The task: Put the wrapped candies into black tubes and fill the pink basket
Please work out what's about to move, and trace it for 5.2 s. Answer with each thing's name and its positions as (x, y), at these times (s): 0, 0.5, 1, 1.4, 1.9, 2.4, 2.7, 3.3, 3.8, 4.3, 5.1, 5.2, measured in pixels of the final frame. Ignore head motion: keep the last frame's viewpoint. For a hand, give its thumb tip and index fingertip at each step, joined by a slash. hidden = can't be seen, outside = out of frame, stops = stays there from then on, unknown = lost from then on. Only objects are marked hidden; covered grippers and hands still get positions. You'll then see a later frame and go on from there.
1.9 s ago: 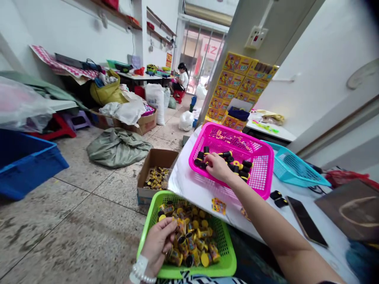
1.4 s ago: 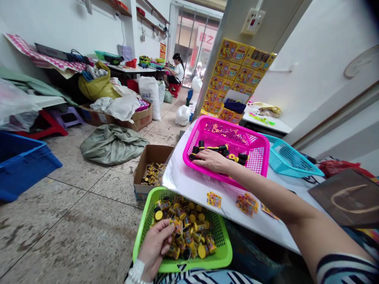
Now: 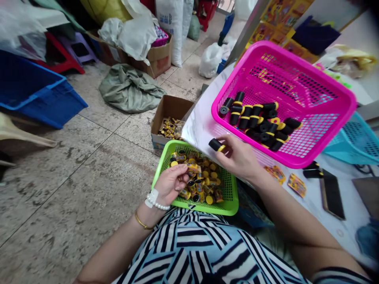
black tube with yellow cap: (217, 146) (209, 165) (208, 166) (206, 171) (206, 171) (205, 177) (208, 185) (210, 178) (234, 166) (230, 178) (206, 180) (203, 173)
yellow printed wrapper sleeve: (194, 169) (195, 166) (196, 167) (196, 168) (196, 169) (199, 174) (202, 182) (208, 177) (234, 166) (230, 178) (206, 180) (203, 173)
left hand: (189, 168)/(187, 169) (193, 165)/(189, 166) (195, 163)/(191, 165) (196, 164)/(192, 165) (195, 165)/(190, 168) (196, 170)/(191, 173) (204, 189)/(202, 174) (216, 184)/(212, 177) (241, 174)/(235, 166) (239, 186)/(236, 176) (215, 182)/(206, 182) (211, 182)/(202, 174)
right hand: (217, 155)/(215, 142) (213, 171)/(207, 160) (213, 172)/(207, 161) (209, 179)/(205, 166) (210, 178)/(206, 167) (209, 183)/(206, 172) (214, 194)/(214, 181) (220, 187)/(220, 177) (238, 177)/(237, 170) (236, 189)/(237, 177) (235, 178)/(234, 166) (241, 167)/(240, 159)

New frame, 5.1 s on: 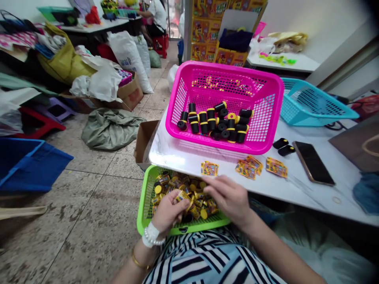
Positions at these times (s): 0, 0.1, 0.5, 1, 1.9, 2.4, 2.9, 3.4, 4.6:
yellow printed wrapper sleeve: (209, 168) (209, 168) (204, 169) (189, 208) (179, 193) (165, 194) (171, 194) (175, 180) (180, 184)
left hand: (190, 198)/(186, 199) (190, 199)/(183, 192) (195, 185)/(194, 182) (189, 196)/(187, 206) (176, 197)/(177, 196) (165, 191)/(166, 195) (167, 190)/(169, 191) (174, 181)/(174, 180) (176, 182)/(177, 184)
right hand: (205, 188)/(201, 176) (211, 174)/(208, 166) (210, 177)/(206, 172) (189, 195)/(192, 206) (183, 199)/(186, 205) (188, 140)/(191, 141) (193, 123)/(196, 117) unknown

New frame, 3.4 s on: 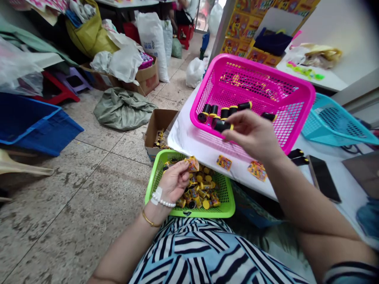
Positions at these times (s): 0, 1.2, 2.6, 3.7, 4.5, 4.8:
black tube with yellow cap: hidden (204, 170) (204, 183) (200, 191) (199, 184) hidden
yellow printed wrapper sleeve: (192, 164) (195, 169) (204, 182) (199, 187) (202, 183) hidden
left hand: (191, 164)/(190, 164) (192, 167)/(192, 169) (206, 190)/(208, 178) (199, 184)/(199, 189) (201, 183)/(197, 192) (196, 176)/(186, 172)

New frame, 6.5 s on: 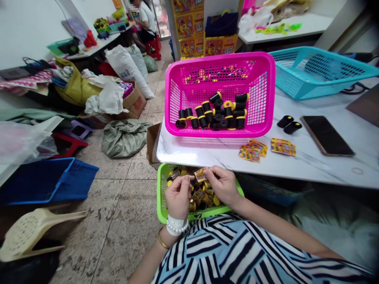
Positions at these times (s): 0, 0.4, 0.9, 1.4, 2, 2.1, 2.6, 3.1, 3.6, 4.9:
black tube with yellow cap: (181, 123) (181, 123) (180, 121) (180, 118) (198, 158) (194, 176) (196, 177) (198, 181) (191, 186) (195, 186)
yellow printed wrapper sleeve: (201, 175) (200, 178) (185, 184) (179, 193) (186, 180) (187, 181) (189, 178) (190, 182) (189, 186) (194, 186)
left hand: (188, 177)/(193, 177) (191, 181)/(194, 181) (184, 183)/(185, 186) (175, 192)/(176, 195) (181, 180)/(184, 181) (183, 179)/(184, 180) (187, 177)/(187, 180) (187, 181)/(187, 181) (195, 185)/(195, 180) (197, 190)/(199, 181)
right hand: (205, 172)/(204, 179) (203, 177)/(203, 183) (189, 177)/(190, 180) (180, 123)/(179, 119) (194, 161)/(193, 147) (195, 180)/(194, 166) (200, 180)/(195, 172) (200, 187)/(197, 177) (198, 189)/(190, 177) (198, 185)/(199, 182)

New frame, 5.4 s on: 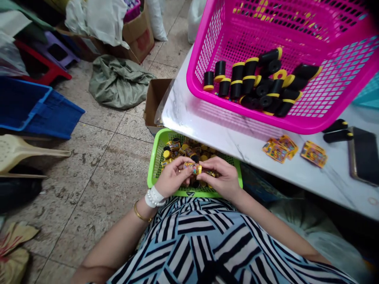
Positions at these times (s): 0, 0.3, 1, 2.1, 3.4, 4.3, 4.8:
black tube with yellow cap: (193, 168) (194, 169) (198, 175) hidden hidden hidden hidden
black tube with yellow cap: hidden hidden hidden (271, 55) (233, 128) (234, 131) (234, 131)
yellow printed wrapper sleeve: (191, 168) (193, 169) (197, 174) hidden hidden hidden hidden
yellow printed wrapper sleeve: hidden hidden hidden hidden (271, 143) (255, 130) (252, 134)
left hand: (195, 169)/(195, 165) (197, 174)/(199, 165) (198, 164)/(198, 175) (194, 167)/(183, 150) (232, 135)/(227, 124) (241, 160)/(233, 161) (237, 162)/(231, 164)
right hand: (198, 176)/(200, 168) (198, 173)/(199, 167) (202, 178)/(201, 172) (262, 67)/(274, 62) (282, 152)/(277, 151) (245, 150)/(253, 135) (241, 160)/(248, 147)

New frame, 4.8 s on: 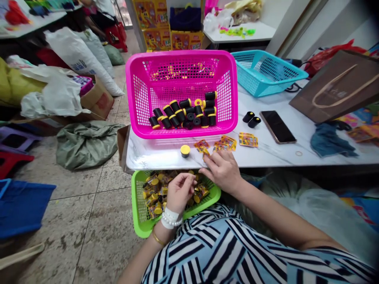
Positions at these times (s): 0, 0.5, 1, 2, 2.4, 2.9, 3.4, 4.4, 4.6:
black tube with yellow cap: (185, 151) (185, 151) (185, 151) (185, 151) (185, 151) (185, 151) (185, 151) (173, 187) (174, 190)
yellow printed wrapper sleeve: (206, 153) (200, 158) (199, 162) (185, 197) (180, 194) (177, 192) (168, 196) (167, 190) (167, 191)
left hand: (194, 175)/(195, 177) (200, 177)/(200, 179) (200, 175)/(201, 177) (179, 191)/(175, 183) (172, 197)/(176, 195) (173, 197)/(173, 195) (163, 197)/(165, 200) (163, 186)/(164, 190) (164, 187)/(165, 190)
right hand: (201, 170)/(203, 158) (202, 157)/(200, 150) (201, 160)/(203, 160) (182, 192)/(189, 196) (179, 189)/(184, 195) (178, 194)/(181, 198) (178, 180)/(173, 170) (177, 192)/(169, 183) (177, 194)/(169, 186)

